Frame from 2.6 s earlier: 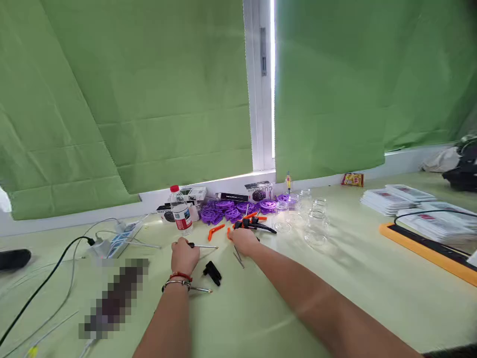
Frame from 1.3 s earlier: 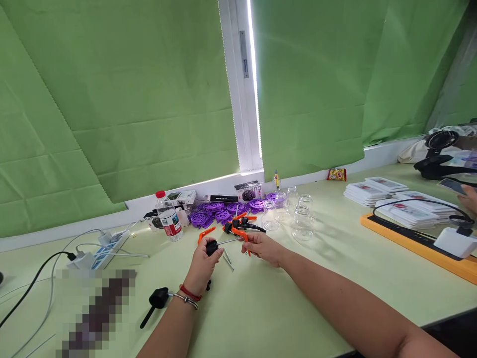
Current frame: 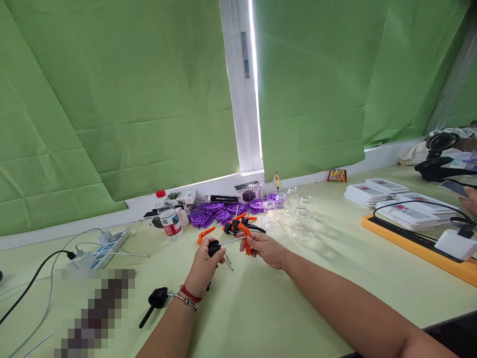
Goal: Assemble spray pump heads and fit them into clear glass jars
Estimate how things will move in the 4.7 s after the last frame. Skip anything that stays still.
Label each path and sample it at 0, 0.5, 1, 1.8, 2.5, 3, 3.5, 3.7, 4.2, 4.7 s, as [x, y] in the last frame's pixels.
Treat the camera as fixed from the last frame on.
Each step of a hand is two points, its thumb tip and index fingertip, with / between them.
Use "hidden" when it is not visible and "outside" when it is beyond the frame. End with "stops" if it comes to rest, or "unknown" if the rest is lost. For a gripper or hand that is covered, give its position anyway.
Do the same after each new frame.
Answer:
black pump head with metal spout: [215, 249] [219, 252] [223, 256] [218, 256] [202, 249] [210, 251] [232, 264] [235, 267] stops
orange plastic trigger lever: [246, 236] [241, 241] [230, 252] [227, 248] [208, 240] [218, 242] [240, 257] [242, 259] [245, 260] [231, 259]
thin translucent tube: [228, 263] hidden hidden hidden [226, 265] [234, 249] [237, 245] [235, 247] [233, 248] hidden
left hand: [227, 247]/[220, 243] [232, 254]/[225, 245] [239, 263]/[231, 251] [216, 242]/[223, 243] [198, 238]/[205, 237] [207, 238]/[214, 238] [229, 247]/[239, 250] [232, 249]/[241, 251] [233, 249]/[244, 255] [230, 247]/[237, 255]
right hand: [246, 238]/[238, 237] [244, 249]/[239, 250] [241, 258]/[232, 260] [237, 260]/[234, 255] [235, 268]/[238, 271] [241, 250]/[243, 250] [242, 240]/[246, 235] [238, 242]/[242, 240] [233, 241]/[234, 239] [233, 251]/[226, 255]

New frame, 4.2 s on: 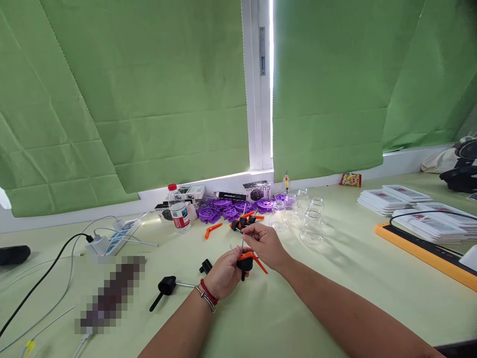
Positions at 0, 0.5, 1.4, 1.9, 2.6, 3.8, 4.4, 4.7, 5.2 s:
black pump head with metal spout: [245, 264] [243, 262] [239, 258] [240, 257] [201, 230] [201, 230] [203, 231] [222, 236] [227, 236]
orange plastic trigger lever: [253, 257] [239, 254] [232, 256] [234, 251] [201, 219] [202, 219] [205, 220] [216, 227] [231, 224]
thin translucent tube: [242, 244] hidden hidden [247, 229] [196, 212] [198, 211] [202, 211] [228, 212] [230, 212]
black plastic pump tube piece: [207, 264] [207, 264] [207, 264] [207, 264] [207, 264] [207, 264] [216, 251] [241, 242] [255, 238]
left hand: [241, 245]/[251, 252] [239, 243]/[244, 252] [237, 250]/[242, 247] [237, 247]/[242, 250] [195, 228]/[198, 227] [196, 228]/[199, 231] [199, 228]/[201, 231] [217, 230]/[223, 232] [224, 233]/[230, 231]
right hand: [242, 237]/[242, 235] [241, 247]/[234, 250] [240, 257]/[237, 257] [241, 256]/[237, 257] [249, 257]/[245, 258] [216, 267]/[214, 267] [229, 255]/[228, 256] [249, 252]/[247, 252] [254, 249]/[250, 250]

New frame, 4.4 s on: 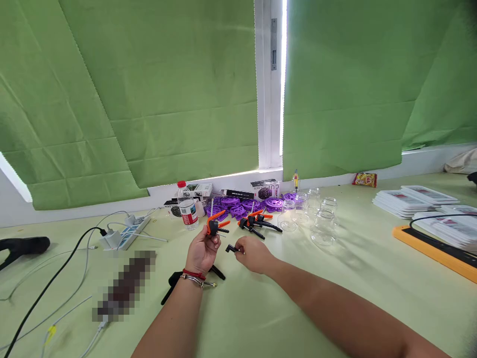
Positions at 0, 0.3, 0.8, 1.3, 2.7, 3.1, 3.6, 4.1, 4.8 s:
black pump head with metal spout: [213, 228] [232, 233] [237, 234] [238, 235] [236, 231] [232, 238] [235, 247] [236, 247] [240, 246]
orange plastic trigger lever: [215, 217] [226, 224] [241, 221] [242, 221] hidden [236, 257] [240, 270] [242, 270] [249, 278]
thin translucent tube: [212, 208] [238, 210] [240, 210] [239, 209] hidden hidden hidden hidden hidden
black plastic pump tube piece: [234, 249] [254, 243] [261, 241] [262, 239] [262, 246] stops
left hand: [208, 225]/[211, 228] [227, 228]/[233, 230] [234, 230]/[239, 229] [235, 231]/[241, 229] [237, 238]/[235, 218] [239, 238]/[235, 230] [246, 246]/[247, 236] [248, 244]/[246, 246] [261, 260]/[240, 232]
right hand: [238, 253]/[237, 253] [259, 250]/[257, 250] [264, 248]/[260, 249] [265, 242]/[260, 243] [255, 246]/[258, 254] [256, 247]/[256, 255] [259, 244]/[257, 254] [256, 249]/[259, 257] [256, 253]/[263, 262]

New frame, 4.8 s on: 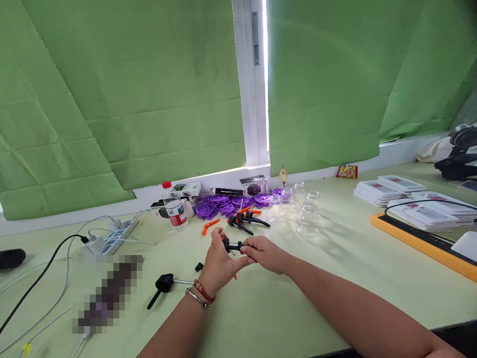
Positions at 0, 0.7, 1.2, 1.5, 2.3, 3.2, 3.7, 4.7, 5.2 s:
black pump head with metal spout: [226, 245] [224, 243] [230, 241] [231, 241] [235, 242] [224, 237] [227, 241] [230, 248] [233, 252]
black plastic pump tube piece: [238, 246] [239, 243] [243, 246] [241, 251] [243, 257] [236, 253] [237, 257] [237, 259] [240, 263]
left hand: [247, 257]/[226, 231] [240, 245]/[229, 238] [253, 263]/[231, 238] [252, 265]/[234, 238] [251, 269]/[237, 239] [246, 260]/[226, 233] [249, 265]/[228, 238] [250, 271]/[234, 246] [251, 277]/[236, 253]
right hand: [242, 250]/[249, 259] [241, 245]/[249, 253] [244, 249]/[248, 256] [238, 255]/[246, 260] [235, 256]/[246, 261] [259, 239]/[254, 239] [253, 247]/[250, 248] [244, 255]/[238, 259] [243, 259]/[239, 263]

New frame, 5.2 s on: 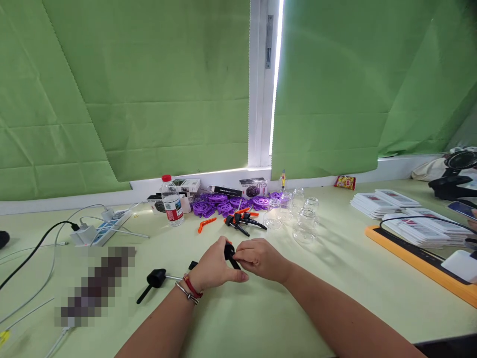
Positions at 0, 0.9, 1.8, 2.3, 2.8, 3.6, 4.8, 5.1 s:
black pump head with metal spout: [229, 252] [231, 254] [230, 255] [230, 255] [203, 228] [179, 227] [231, 247] [231, 249]
orange plastic trigger lever: hidden hidden hidden hidden [209, 221] [179, 240] hidden hidden
black plastic pump tube piece: [236, 264] [236, 265] [235, 265] [235, 265] [214, 235] hidden [236, 258] [236, 260]
left hand: [246, 278]/[232, 253] [245, 280]/[234, 255] [243, 278]/[235, 254] [243, 277]/[235, 253] [222, 237]/[204, 225] [177, 221]/[177, 223] [247, 267]/[238, 247] [247, 270]/[237, 249]
right hand: [239, 260]/[234, 263] [237, 262]/[237, 265] [235, 263]/[236, 263] [235, 262]/[237, 263] [221, 287]/[223, 288] [190, 278]/[192, 278] [242, 254]/[238, 255] [244, 256]/[238, 257]

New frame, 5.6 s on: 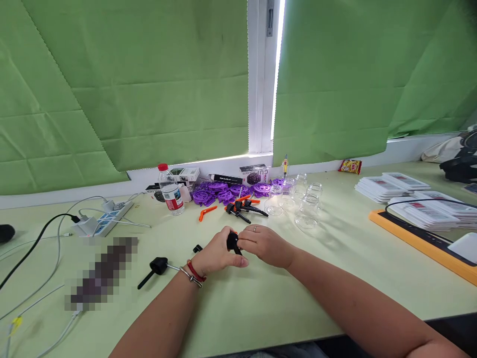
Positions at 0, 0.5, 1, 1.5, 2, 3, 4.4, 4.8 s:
black pump head with metal spout: [232, 241] [232, 242] [233, 242] [231, 239] [229, 230] [229, 227] [231, 232] [231, 232]
left hand: [247, 264]/[238, 241] [247, 264]/[240, 242] [249, 268]/[238, 241] [249, 266]/[237, 240] [247, 259]/[232, 230] [248, 249]/[231, 222] [251, 251]/[233, 225] [250, 253]/[234, 227]
right hand: [244, 245]/[239, 249] [244, 246]/[238, 249] [244, 247]/[240, 250] [244, 249]/[240, 251] [234, 240]/[237, 243] [233, 235]/[239, 238] [237, 237]/[242, 243] [237, 239]/[244, 242]

